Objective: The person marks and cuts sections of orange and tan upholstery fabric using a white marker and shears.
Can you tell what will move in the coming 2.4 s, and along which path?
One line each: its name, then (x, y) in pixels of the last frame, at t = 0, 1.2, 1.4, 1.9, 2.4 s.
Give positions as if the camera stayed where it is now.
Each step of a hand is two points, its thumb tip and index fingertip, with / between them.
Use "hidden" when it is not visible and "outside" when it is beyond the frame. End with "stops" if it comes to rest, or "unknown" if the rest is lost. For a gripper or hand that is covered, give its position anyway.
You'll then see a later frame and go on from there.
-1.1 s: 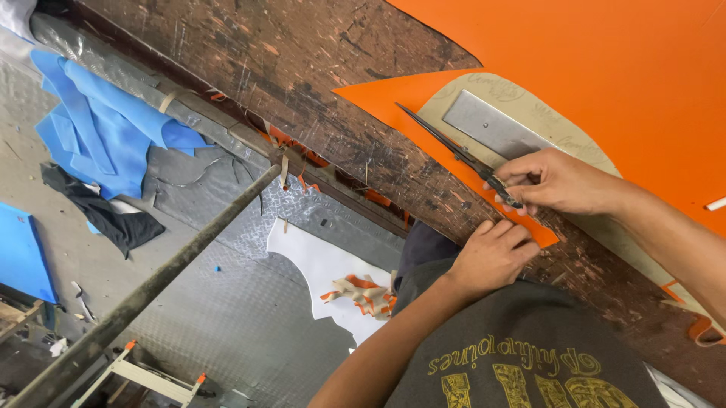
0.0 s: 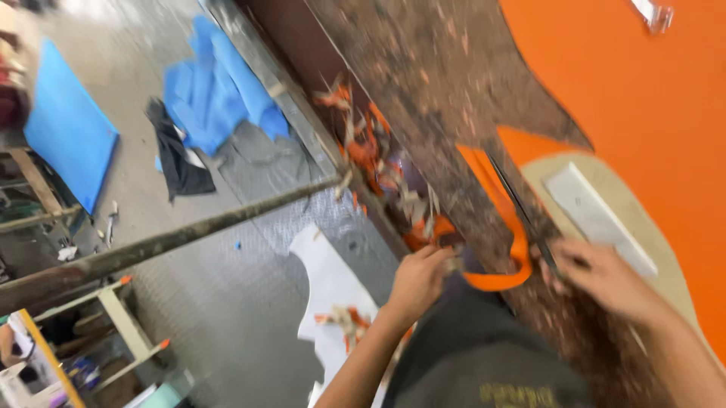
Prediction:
metal shears: (533, 230) (680, 325) (708, 343) outside outside
narrow orange fabric strip: (516, 232) (434, 212) (434, 212) hidden hidden
left hand: (450, 268)/(461, 253) (622, 326)/(636, 321) (616, 312)/(628, 305) (699, 369)/outside (682, 381)/outside
right hand: (561, 258)/(548, 257) (631, 325)/(622, 312) (660, 383)/(652, 361) outside outside

